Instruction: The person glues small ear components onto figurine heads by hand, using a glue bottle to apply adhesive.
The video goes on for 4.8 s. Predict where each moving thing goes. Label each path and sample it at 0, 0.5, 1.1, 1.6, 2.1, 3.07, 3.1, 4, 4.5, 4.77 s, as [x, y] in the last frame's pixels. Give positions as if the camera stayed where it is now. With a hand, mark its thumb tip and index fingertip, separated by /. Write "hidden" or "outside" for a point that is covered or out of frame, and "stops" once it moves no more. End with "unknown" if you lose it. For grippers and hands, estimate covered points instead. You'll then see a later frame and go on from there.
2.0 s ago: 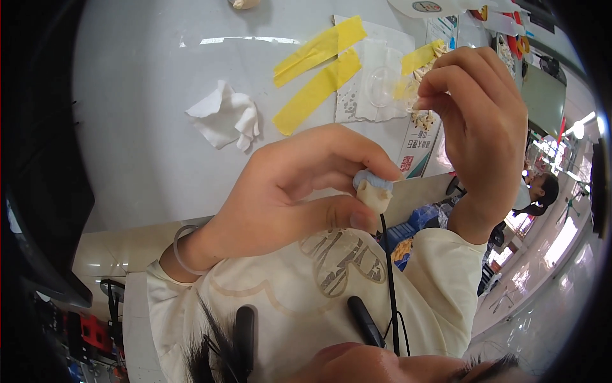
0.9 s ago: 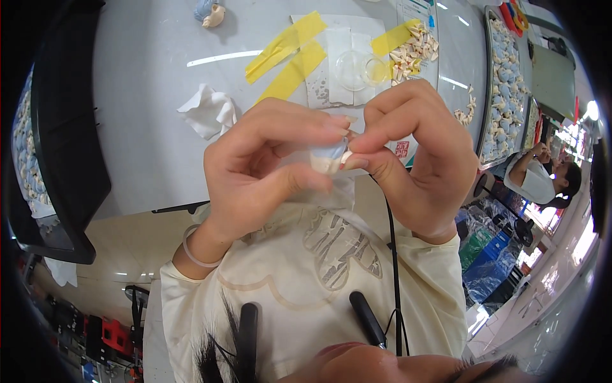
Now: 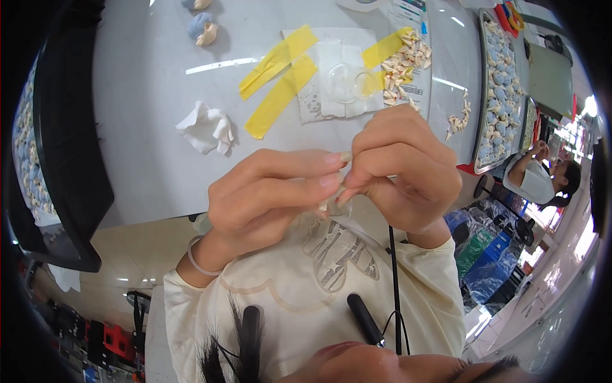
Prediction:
blue-haired figurine head: [331, 196] [320, 180] [323, 175] [323, 171] [323, 173] [330, 185] [330, 185] [331, 181] [327, 171] [329, 174]
small cream pointed ear: [339, 191] [336, 173] [340, 169] [339, 167] [340, 169] [348, 183] [348, 183] [350, 182] hidden hidden
small cream pointed ear: hidden hidden hidden hidden hidden [443, 115] [443, 115] [429, 86] [370, 86] [362, 90]
left hand: [316, 193]/[332, 184] [320, 194]/[322, 167] [322, 189]/[329, 160] [328, 191]/[321, 157] [322, 195]/[329, 157] [324, 204]/[337, 169] [325, 205]/[337, 170] [325, 208]/[336, 161] [325, 196]/[330, 146] [322, 192]/[332, 149]
right hand: [344, 181]/[357, 175] [447, 79]/[454, 66] [438, 67]/[437, 56] [450, 106]/[446, 92] [459, 110]/[455, 97] [448, 124]/[453, 112] [449, 126]/[455, 113] [437, 85]/[441, 72] [381, 90]/[387, 76] [383, 89]/[389, 75]

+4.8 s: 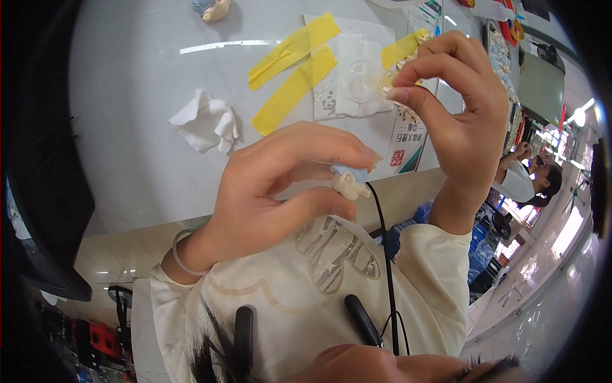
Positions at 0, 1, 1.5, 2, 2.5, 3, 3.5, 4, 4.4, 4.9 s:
blue-haired figurine head: [350, 181] [345, 176] [345, 189] [348, 191] [349, 200] [346, 189] [345, 190] [342, 188] [343, 167] [346, 166]
small cream pointed ear: [387, 92] [396, 184] [367, 189] [367, 194] [365, 203] [359, 196] [358, 197] [356, 196] [357, 173] hidden
left hand: [338, 198]/[359, 156] [345, 208]/[350, 145] [348, 215]/[357, 169] [352, 234]/[348, 162] [340, 222]/[349, 166] [340, 207]/[350, 161] [336, 203]/[352, 163] [335, 204]/[344, 162] [333, 186]/[344, 132] [333, 181]/[358, 105]
right hand: [408, 94]/[419, 82] [396, 203]/[417, 162] [373, 204]/[391, 173] [366, 209]/[383, 176] [379, 197]/[384, 181] [371, 191]/[381, 179] [375, 196]/[380, 181] [375, 192]/[378, 177] [373, 181]/[386, 151] [332, 192]/[347, 136]

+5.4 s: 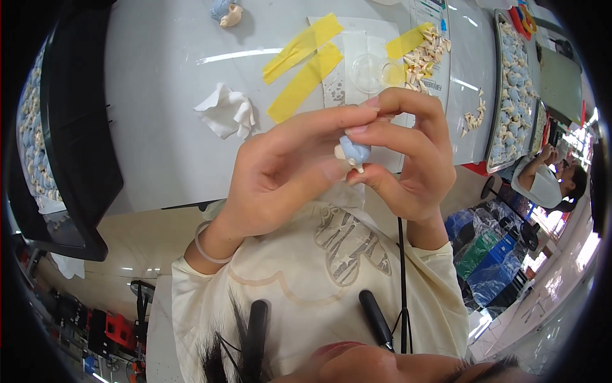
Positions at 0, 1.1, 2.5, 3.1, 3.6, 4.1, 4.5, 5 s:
blue-haired figurine head: [353, 150] [353, 165] [349, 175] [359, 179] [522, 118] hidden hidden hidden
left hand: [333, 166]/[359, 109] [340, 185]/[359, 127] [338, 179]/[359, 118] [359, 212]/[360, 118] [353, 177]/[351, 118] [342, 162]/[346, 123] [340, 161]/[352, 138] [223, 26]/[226, 5]
right hand: [349, 173]/[354, 133] [353, 190]/[363, 154] [348, 204]/[369, 160] [362, 177]/[358, 152] [517, 121]/[524, 113] [536, 101]/[544, 96] [522, 86]/[526, 81] [525, 87]/[530, 83]

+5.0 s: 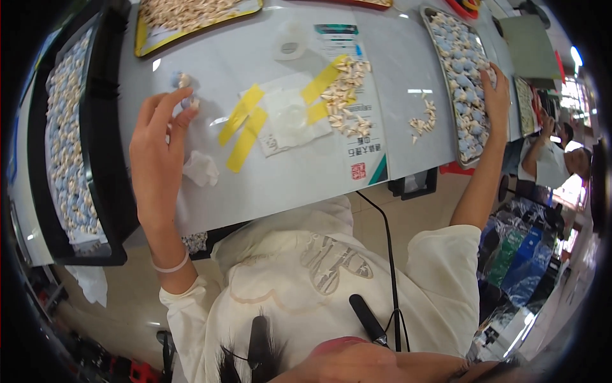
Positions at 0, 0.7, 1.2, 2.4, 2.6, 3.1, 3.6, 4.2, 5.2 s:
blue-haired figurine head: [190, 103] [244, 176] [252, 172] [261, 183] [260, 181] stops
small cream pointed ear: hidden hidden hidden hidden hidden hidden hidden [374, 114] [307, 115]
left hand: [189, 112]/[188, 97] [246, 192]/[242, 175] [250, 189]/[252, 153] [255, 196]/[270, 165] [255, 195]/[270, 164] [251, 193]/[263, 162] [249, 189]/[261, 162] [242, 187]/[254, 160] [247, 206]/[266, 165]
right hand: [484, 71]/[490, 65] [429, 97]/[429, 91] [427, 84]/[427, 78] [429, 73]/[430, 70] [434, 74]/[436, 70] [439, 92]/[439, 84] [443, 93]/[440, 87] [382, 115]/[373, 104] [320, 114]/[313, 102]

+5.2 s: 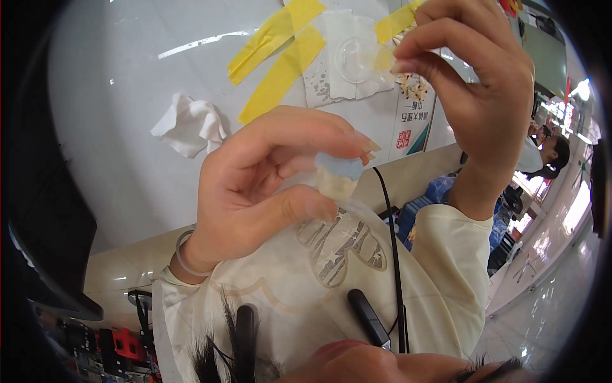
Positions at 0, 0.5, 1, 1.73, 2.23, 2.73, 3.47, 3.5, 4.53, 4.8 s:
blue-haired figurine head: [338, 176] [338, 160] [341, 169] [347, 180] [352, 194] [337, 167] [340, 157] [340, 158] [354, 180] [357, 183]
small cream pointed ear: [395, 66] [386, 51] [370, 177] [365, 184] [365, 189] [358, 164] [358, 158] [357, 159] hidden hidden
small cream pointed ear: hidden hidden hidden hidden hidden hidden hidden hidden [417, 78] [399, 69]
left hand: [344, 242]/[338, 142] [346, 206]/[329, 111] [334, 204]/[337, 134] [339, 200]/[347, 156] [339, 185]/[359, 173] [335, 185]/[338, 143] [337, 185]/[336, 135] [337, 185]/[335, 135] [348, 209]/[354, 147] [345, 206]/[366, 152]
right hand: [411, 71]/[420, 56] [405, 57]/[414, 42] [366, 187]/[393, 155] [365, 189]/[393, 160] [365, 171]/[389, 164] [465, 86]/[474, 72] [427, 56]/[430, 46] [426, 56]/[430, 46] [425, 78]/[436, 63] [420, 67]/[425, 53]

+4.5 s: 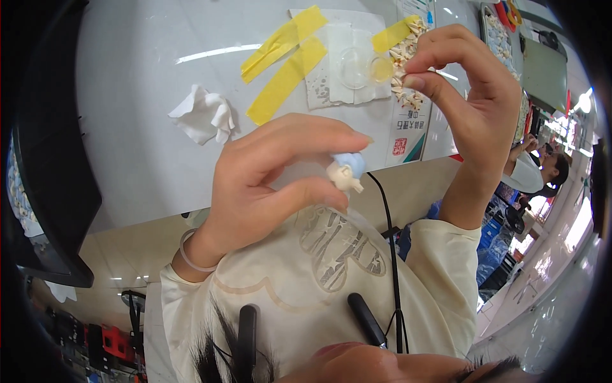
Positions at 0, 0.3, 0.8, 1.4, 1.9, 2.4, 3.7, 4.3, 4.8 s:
blue-haired figurine head: [346, 170] [348, 173] [343, 166] [335, 167] [341, 182] [338, 182] [326, 164] [314, 161] [484, 99]
small cream pointed ear: [405, 79] [388, 71] [385, 63] [355, 168] [361, 182] [355, 185] hidden hidden hidden
left hand: [340, 199]/[346, 139] [337, 196]/[357, 143] [340, 202]/[346, 139] [335, 194]/[345, 147] [347, 218]/[342, 157] [337, 206]/[344, 158] [305, 180]/[338, 103] [297, 176]/[303, 87] [301, 166]/[300, 79]
right hand: [414, 80]/[422, 65] [408, 69]/[410, 55] [404, 69]/[416, 59] [355, 179]/[376, 153] [356, 191]/[380, 163] [374, 179]/[370, 168] [318, 194]/[319, 143] [316, 180]/[326, 142] [476, 104]/[491, 89]

